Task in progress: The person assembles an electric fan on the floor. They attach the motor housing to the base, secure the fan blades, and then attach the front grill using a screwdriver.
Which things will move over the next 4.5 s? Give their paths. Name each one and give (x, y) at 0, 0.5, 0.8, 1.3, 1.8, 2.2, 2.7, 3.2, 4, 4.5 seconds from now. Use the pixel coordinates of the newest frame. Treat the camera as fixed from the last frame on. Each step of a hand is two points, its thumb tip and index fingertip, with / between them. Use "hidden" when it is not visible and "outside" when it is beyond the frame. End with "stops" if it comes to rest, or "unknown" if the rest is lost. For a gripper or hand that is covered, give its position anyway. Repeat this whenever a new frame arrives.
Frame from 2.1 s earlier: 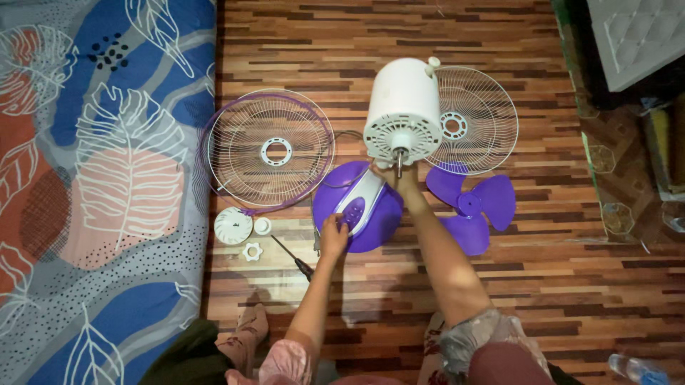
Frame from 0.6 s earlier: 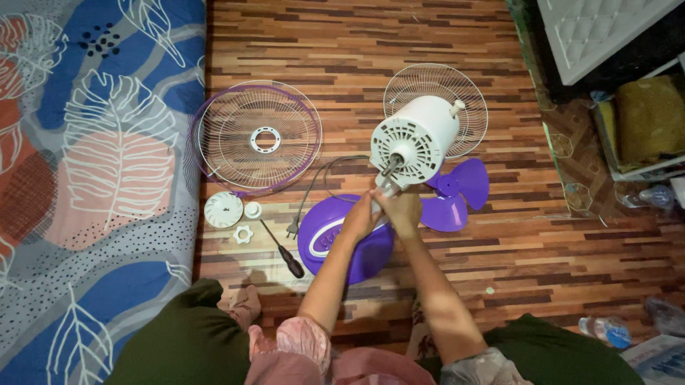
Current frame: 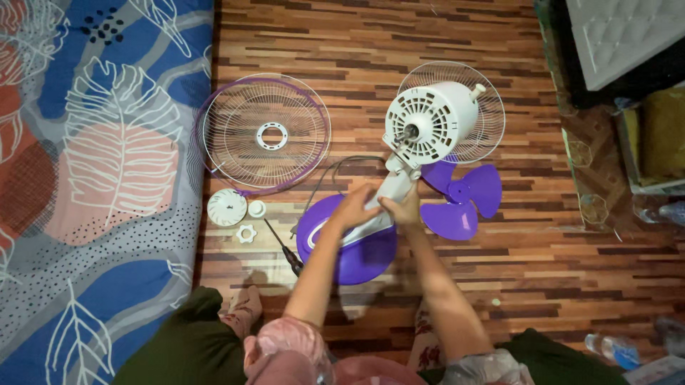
white fan body with purple base: (387, 201) (384, 202) (384, 197) (380, 198) (376, 201) (389, 202) (400, 196) (401, 181) (390, 162) (384, 157)
thin purple grill ring: (262, 135) (262, 139) (263, 141) (252, 179) (256, 193) (264, 205) (267, 196) stops
left hand: (378, 206)/(374, 187) (282, 198)/(279, 190) (275, 201)/(275, 198) (259, 241)/(255, 235) (247, 267)/(244, 263) (237, 273)/(232, 273) (288, 224)/(281, 215) (375, 232)/(357, 199) (354, 223)/(367, 192) (348, 204)/(365, 187)
right hand: (381, 198)/(401, 171) (379, 195)/(405, 164) (381, 193)/(405, 164) (376, 188)/(401, 158) (375, 191)/(398, 158) (391, 187)/(419, 156) (395, 178)/(421, 151) (395, 151)/(417, 132) (378, 129)/(393, 114) (374, 141)/(391, 125)

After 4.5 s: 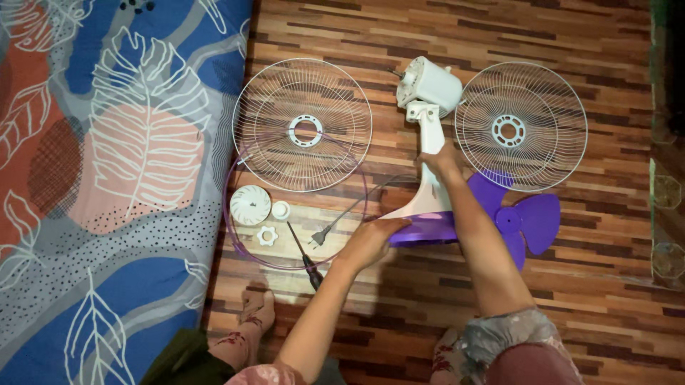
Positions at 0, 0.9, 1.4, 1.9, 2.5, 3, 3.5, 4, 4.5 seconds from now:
white fan body with purple base: (430, 184) (425, 184) (418, 191) (411, 190) (421, 169) (417, 157) (419, 151) (429, 151) (426, 151)
white star-shaped locking nut: hidden (433, 269) (433, 269) (433, 269) (433, 269) (440, 212) (449, 210) (460, 213) (461, 223)
left hand: (386, 236)/(407, 221) (375, 231)/(393, 215) (348, 229)/(350, 221) (348, 187)/(345, 183) (352, 156)/(347, 156) (352, 142)/(342, 138) (353, 138)/(348, 134) (362, 140)/(355, 137) (359, 140)/(352, 136)
right hand: (420, 161)/(441, 145) (467, 166)/(466, 157) (456, 227)/(457, 222) (470, 217)/(476, 207) (428, 212)/(449, 186) (415, 190)/(443, 166) (422, 185)/(444, 160) (426, 192)/(416, 178) (434, 192)/(459, 167)

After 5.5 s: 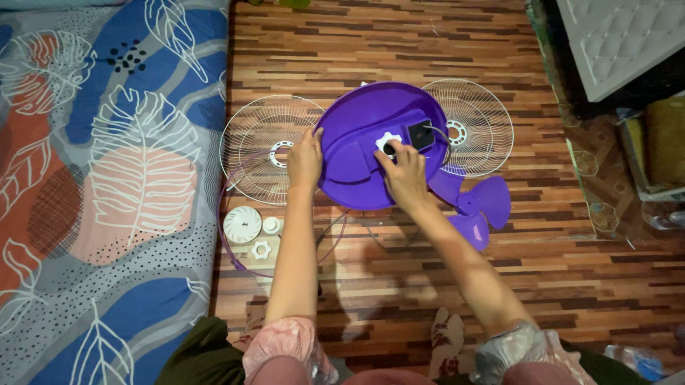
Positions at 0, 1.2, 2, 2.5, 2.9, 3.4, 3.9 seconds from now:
white star-shaped locking nut: (389, 144) (386, 150) (385, 153) (381, 154) stops
right hand: (389, 169)/(377, 152) (388, 159)/(380, 142) (381, 159)/(390, 134) (387, 159)/(382, 141) (390, 168)/(379, 155) (384, 157)/(396, 134) (387, 161)/(382, 141)

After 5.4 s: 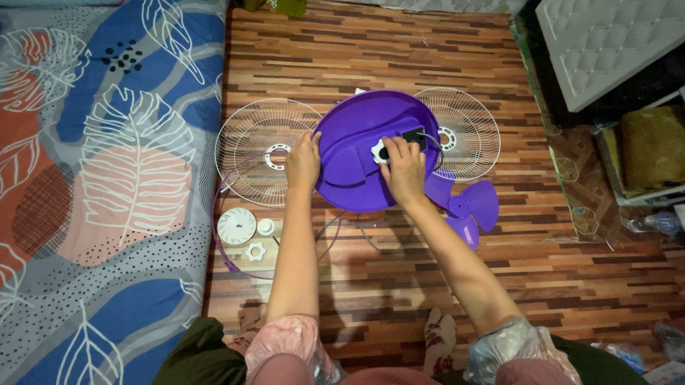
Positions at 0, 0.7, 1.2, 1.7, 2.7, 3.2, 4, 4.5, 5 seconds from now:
right hand: (382, 165)/(385, 138) (383, 171)/(376, 145) (378, 165)/(392, 137) (386, 164)/(381, 140) (379, 161)/(399, 139) (379, 164)/(389, 141) (388, 168)/(374, 152) (378, 164)/(388, 142) (379, 165)/(390, 142)

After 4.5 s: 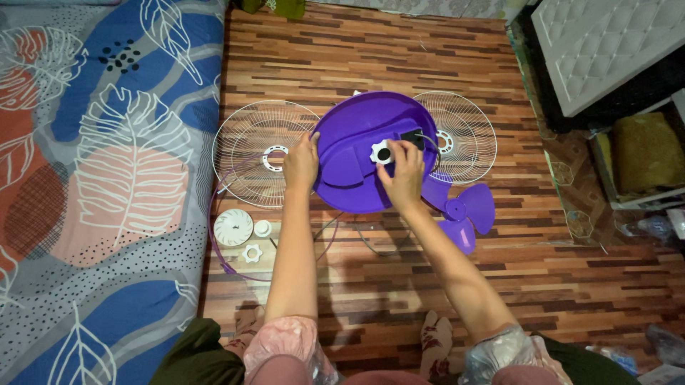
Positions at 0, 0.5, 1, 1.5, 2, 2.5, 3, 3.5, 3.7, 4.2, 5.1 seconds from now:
right hand: (378, 166)/(387, 143) (379, 166)/(390, 143) (385, 168)/(379, 145) (383, 172)/(371, 158) (381, 163)/(395, 141) (377, 166)/(391, 141) (385, 171)/(374, 146) (384, 172)/(380, 151) (385, 164)/(400, 141) (376, 165)/(392, 142) (376, 172)/(369, 153)

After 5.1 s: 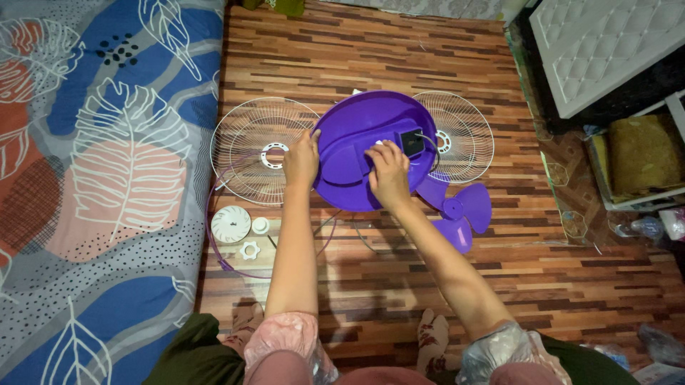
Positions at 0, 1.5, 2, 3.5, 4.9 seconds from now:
right hand: (375, 170)/(369, 151) (367, 169)/(373, 148) (366, 179)/(365, 161) (383, 169)/(375, 149) (378, 166)/(383, 142)

